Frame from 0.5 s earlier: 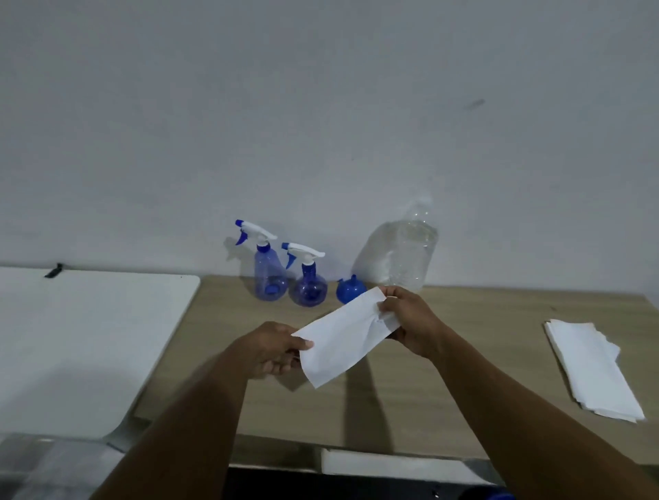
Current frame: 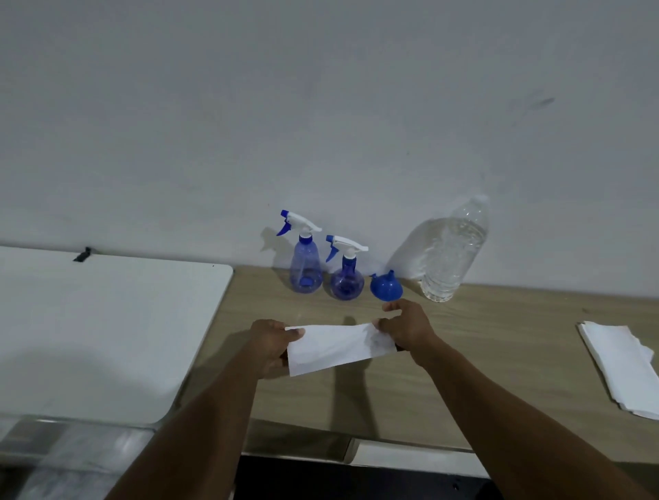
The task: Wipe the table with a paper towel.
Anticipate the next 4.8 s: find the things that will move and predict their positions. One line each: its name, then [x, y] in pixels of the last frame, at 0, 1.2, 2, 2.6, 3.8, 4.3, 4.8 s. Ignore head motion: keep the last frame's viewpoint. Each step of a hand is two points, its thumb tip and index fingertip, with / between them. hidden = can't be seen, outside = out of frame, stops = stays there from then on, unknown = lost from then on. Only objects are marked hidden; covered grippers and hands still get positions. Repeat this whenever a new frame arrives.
white paper towel: [341, 346] [317, 333] [296, 299] [278, 330] [335, 310] [408, 318] [416, 350]
left hand: [306, 333]/[298, 334] [288, 327]/[285, 318] [256, 297]/[259, 295] [242, 346]/[247, 331] [286, 324]/[287, 316] [321, 331]/[318, 325] [270, 342]/[270, 341]
right hand: [373, 320]/[383, 309] [351, 323]/[353, 316] [331, 287]/[331, 285] [295, 346]/[290, 326] [333, 325]/[336, 308] [392, 330]/[401, 310] [383, 354]/[420, 356]

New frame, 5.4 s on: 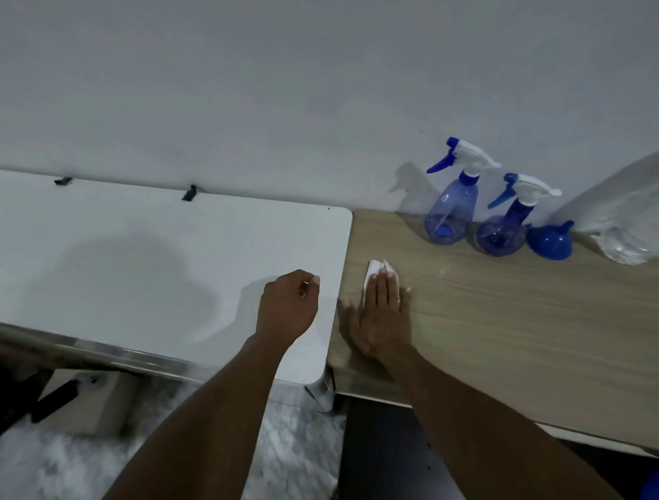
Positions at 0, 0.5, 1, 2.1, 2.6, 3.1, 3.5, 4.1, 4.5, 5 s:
white paper towel: [380, 276] [380, 318] [605, 337] [556, 360] [430, 333] [347, 343] [396, 384] outside outside outside
left hand: [314, 275]/[316, 285] [338, 294]/[344, 301] [498, 341]/[498, 346] [353, 345]/[356, 347] [319, 331]/[324, 340] [313, 332]/[319, 345] [356, 339]/[361, 351] outside outside outside
right hand: [351, 299]/[376, 274] [362, 357]/[364, 318] [578, 371]/[577, 326] [486, 340]/[547, 358] [420, 334]/[449, 319] [352, 359]/[352, 326] [413, 400]/[395, 389] outside outside outside

